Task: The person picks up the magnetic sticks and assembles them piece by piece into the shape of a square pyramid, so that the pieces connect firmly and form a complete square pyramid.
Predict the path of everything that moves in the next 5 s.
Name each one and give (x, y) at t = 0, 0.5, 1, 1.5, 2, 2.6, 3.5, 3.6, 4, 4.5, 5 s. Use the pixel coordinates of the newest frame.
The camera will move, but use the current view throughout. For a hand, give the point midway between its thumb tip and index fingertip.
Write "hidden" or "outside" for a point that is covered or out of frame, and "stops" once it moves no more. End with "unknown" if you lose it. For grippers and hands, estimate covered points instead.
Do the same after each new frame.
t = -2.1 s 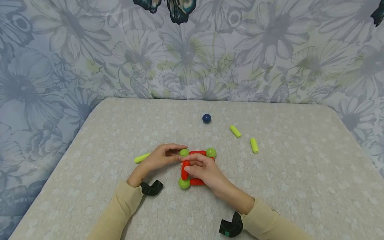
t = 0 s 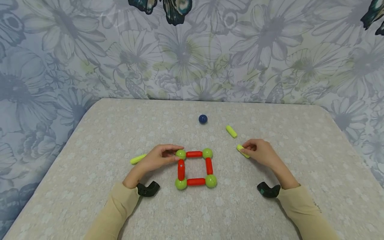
square frame of red sticks and green balls: (196, 168) (196, 168) (196, 168) (196, 168) (196, 168) (195, 168) (201, 162) stops
red magnetic stick: (181, 171) (181, 171) (181, 171) (181, 171) (181, 171) (181, 171) (205, 172) (208, 170) (211, 170) stops
yellow-green magnetic stick: (243, 151) (239, 150) (232, 151) (214, 165) (211, 169) (211, 169) (213, 147) (212, 145) stops
yellow-green magnetic stick: (139, 159) (139, 159) (139, 159) (139, 159) (139, 159) (139, 159) (139, 159) (139, 159) (139, 159) (140, 158) (166, 153)
right hand: (237, 149) (233, 150) (225, 151) (208, 160) (204, 167) (207, 178) (212, 152) (212, 150) stops

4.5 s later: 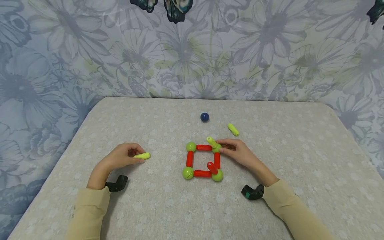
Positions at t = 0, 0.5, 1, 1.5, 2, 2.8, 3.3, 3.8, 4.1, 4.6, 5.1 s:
square frame of red sticks and green balls: (203, 161) (203, 161) (203, 161) (203, 161) (203, 161) (199, 160) (195, 157) (198, 157) (202, 158) stops
red magnetic stick: (212, 168) (212, 168) (212, 168) (212, 168) (212, 168) (212, 162) (210, 151) (213, 148) (215, 146) stops
yellow-green magnetic stick: (212, 142) (212, 142) (212, 142) (212, 142) (212, 142) (200, 140) (190, 137) (189, 140) (189, 143) stops
yellow-green magnetic stick: (142, 156) (167, 151) (185, 159) (187, 161) (186, 161) (186, 168) (189, 167) (199, 168) (208, 169) (211, 169) (213, 169)
left hand: (141, 157) (164, 153) (182, 160) (182, 158) (186, 143) (179, 152) (174, 156) (178, 163) (181, 169) (183, 171) (184, 171)
right hand: (213, 146) (213, 146) (213, 146) (213, 146) (212, 146) (212, 144) (211, 146) (210, 148) (211, 146) (227, 132) (229, 132)

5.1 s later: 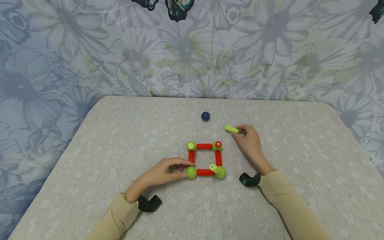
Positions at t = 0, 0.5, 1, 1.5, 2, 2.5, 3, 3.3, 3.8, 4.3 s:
yellow-green magnetic stick: (215, 169) (217, 168) (217, 168) (217, 168) (217, 168) (217, 168) (217, 168) (217, 163) (214, 160) (215, 159)
yellow-green magnetic stick: (232, 129) (238, 134) (206, 157) (187, 170) (192, 167) (195, 165) (195, 165) (197, 162) (198, 160) (199, 159)
left hand: (185, 171) (186, 170) (186, 167) (183, 171) (185, 168) (185, 168) (190, 165) (194, 165) (195, 162) (195, 161)
right hand: (230, 131) (234, 129) (201, 149) (180, 166) (185, 163) (187, 158) (212, 160) (210, 165) (206, 160) (208, 159)

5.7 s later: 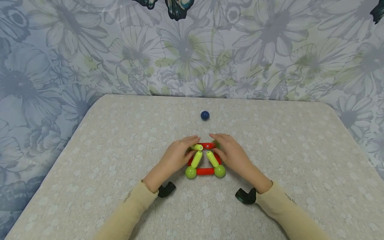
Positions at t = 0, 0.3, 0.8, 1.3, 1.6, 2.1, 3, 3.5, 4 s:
dark blue magnetic ball: (205, 115) (205, 115) (205, 115) (205, 115) (205, 115) (205, 115) (207, 119) (206, 139) (205, 145)
left hand: (192, 146) (193, 157) (195, 161) stops
right hand: (207, 144) (209, 159) (208, 159) (204, 147) (205, 148) (208, 138) (199, 118) (200, 138) (198, 146)

